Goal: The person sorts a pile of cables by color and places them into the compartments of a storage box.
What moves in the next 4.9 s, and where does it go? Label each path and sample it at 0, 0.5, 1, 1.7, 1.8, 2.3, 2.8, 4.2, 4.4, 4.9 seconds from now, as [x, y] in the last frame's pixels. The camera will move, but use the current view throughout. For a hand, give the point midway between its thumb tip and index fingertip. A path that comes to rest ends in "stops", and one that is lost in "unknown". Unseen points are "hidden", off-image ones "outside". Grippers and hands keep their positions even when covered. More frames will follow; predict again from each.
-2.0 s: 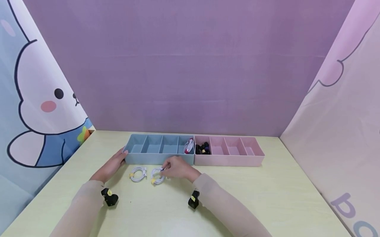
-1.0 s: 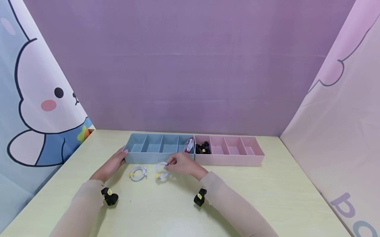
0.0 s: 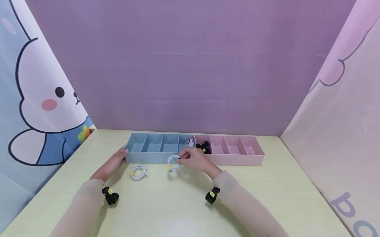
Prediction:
coiled white cable with yellow tie: [173, 163] [177, 158] [181, 152] [184, 146] [184, 146] [185, 142] [185, 142] [185, 142] [184, 147] [184, 147]
right hand: [177, 160] [180, 156] [184, 150] [186, 145] [187, 144] [188, 140] [188, 140] [186, 136] stops

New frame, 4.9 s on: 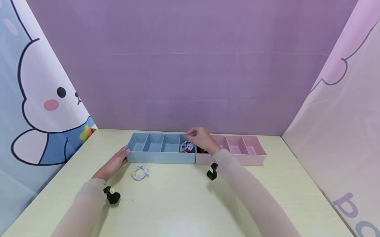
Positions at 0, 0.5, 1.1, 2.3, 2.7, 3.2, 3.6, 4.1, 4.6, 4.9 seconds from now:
right hand: [185, 136] [181, 139] [174, 146] [159, 161] [154, 165] [149, 165] [146, 165] [144, 168] [142, 170] [141, 171]

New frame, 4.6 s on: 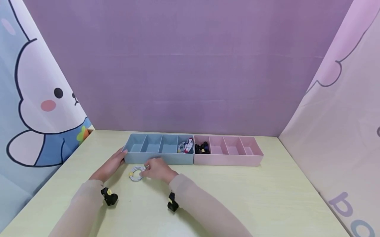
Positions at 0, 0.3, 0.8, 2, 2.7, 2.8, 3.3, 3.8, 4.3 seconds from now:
coiled white cable with yellow tie: [137, 173] [137, 174] [137, 175] [140, 177] [141, 177] [141, 176] [143, 172] [145, 170] [151, 166]
right hand: [140, 171] [139, 172] [140, 174] [142, 174] [143, 171] [143, 170] [144, 169] [146, 167] [151, 163]

